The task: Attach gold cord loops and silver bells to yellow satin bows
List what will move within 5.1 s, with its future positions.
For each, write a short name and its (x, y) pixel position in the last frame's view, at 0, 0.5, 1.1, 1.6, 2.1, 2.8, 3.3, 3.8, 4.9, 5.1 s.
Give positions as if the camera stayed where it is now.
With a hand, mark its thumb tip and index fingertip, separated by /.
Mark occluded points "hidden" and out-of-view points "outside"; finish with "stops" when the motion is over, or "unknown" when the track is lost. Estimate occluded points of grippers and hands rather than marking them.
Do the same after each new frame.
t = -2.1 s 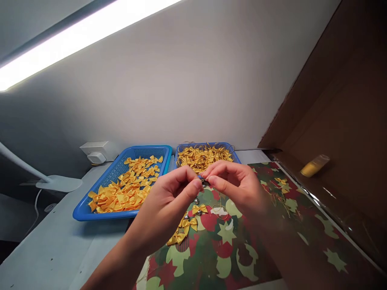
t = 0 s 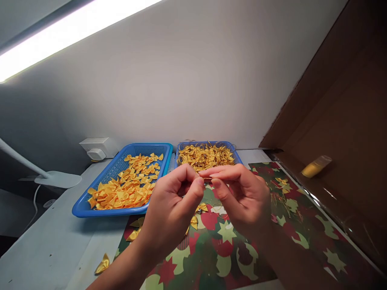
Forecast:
left hand: (203, 176)/(195, 197) (204, 177)/(195, 197) (202, 177)/(193, 197) (202, 177)/(193, 196) (201, 175)/(191, 195) (202, 184)/(188, 200) (205, 184)/(189, 199) (205, 181)/(189, 198) stops

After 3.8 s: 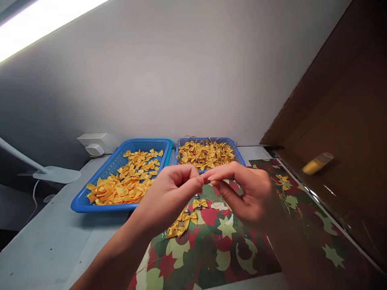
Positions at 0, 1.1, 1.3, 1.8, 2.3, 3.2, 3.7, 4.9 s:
left hand: (206, 178)/(189, 195) (205, 176)/(194, 195) (206, 175)/(193, 194) (205, 175)/(193, 193) (203, 174)/(195, 193) (211, 176)/(202, 194) stops
right hand: (214, 182)/(210, 188) (214, 181)/(210, 185) (214, 180)/(210, 185) (213, 179)/(208, 183) (212, 178)/(208, 185) (213, 175)/(212, 181) (217, 178)/(218, 191) (219, 179)/(217, 185)

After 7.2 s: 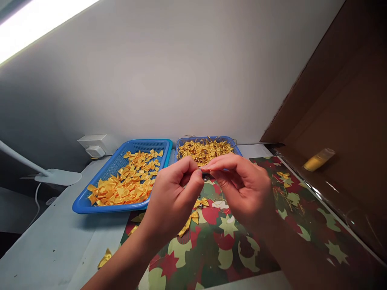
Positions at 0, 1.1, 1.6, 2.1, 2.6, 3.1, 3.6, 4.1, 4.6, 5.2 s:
thin gold cord loop: (209, 173) (206, 172) (201, 171) (196, 171) (204, 170) stops
small silver bell: hidden (201, 171) (198, 181) (197, 180) hidden hidden hidden hidden hidden hidden
left hand: (198, 170)/(194, 188) (199, 173)/(193, 191) (194, 163)/(188, 179) (193, 164)/(186, 179) (200, 167)/(191, 181) (203, 170)/(195, 186) (201, 171)/(194, 191) (203, 173)/(195, 191) (203, 170)/(194, 189) (204, 171)/(193, 190)
right hand: (213, 171)/(206, 174) (213, 172)/(207, 173) (204, 166)/(211, 169) (195, 181)/(197, 173) (206, 167)/(208, 168) (206, 164)/(211, 164) (210, 167)/(212, 166) (210, 168)/(212, 167) (209, 168)/(210, 168) (209, 170)/(208, 170)

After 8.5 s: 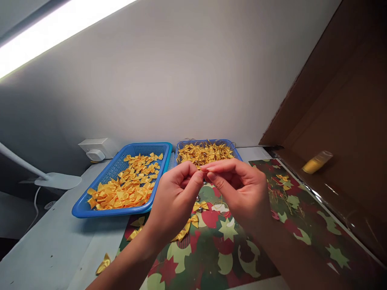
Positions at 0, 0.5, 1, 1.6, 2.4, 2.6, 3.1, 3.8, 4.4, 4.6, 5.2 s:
thin gold cord loop: (203, 171) (203, 170) (201, 169) (203, 169) (204, 169) (204, 169) (204, 170) (202, 173) (212, 186) (215, 190) (224, 211)
left hand: (204, 170)/(195, 189) (205, 170)/(196, 190) (198, 167)/(199, 186) (204, 171)/(198, 187) (205, 172)/(201, 188) (205, 172)/(202, 187) (203, 171)/(203, 186) (203, 172)/(204, 189) (206, 176)/(203, 193) (209, 182)/(203, 200) (222, 207)/(215, 227)
right hand: (207, 174)/(206, 174) (209, 174)/(206, 174) (209, 173)/(208, 171) (209, 173)/(208, 173) (210, 174)/(208, 173) (210, 174)/(208, 172) (210, 174)/(207, 173) (207, 187)/(200, 186) (208, 194)/(199, 197) (217, 194)/(213, 189) (223, 202)/(229, 209)

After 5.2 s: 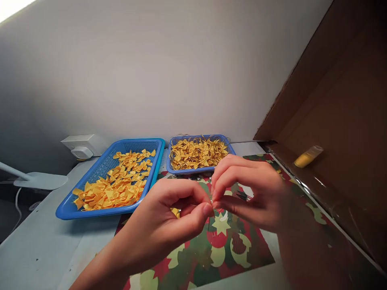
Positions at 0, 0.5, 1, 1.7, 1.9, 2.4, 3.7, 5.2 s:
thin gold cord loop: (213, 211) (211, 215) (210, 206) (205, 207) (204, 206) (203, 189) (204, 185) (198, 187)
left hand: (212, 207)/(204, 227) (216, 206)/(205, 227) (215, 203)/(207, 224) (207, 200)/(197, 216) (208, 199)/(200, 217) (204, 182)/(197, 199) (200, 179)/(193, 201) (197, 178)/(186, 199)
right hand: (212, 203)/(217, 210) (211, 211)/(218, 212) (208, 210)/(212, 208) (207, 205)/(210, 205) (208, 202)/(209, 205) (203, 200)/(211, 191) (206, 177)/(211, 182) (200, 183)/(204, 182)

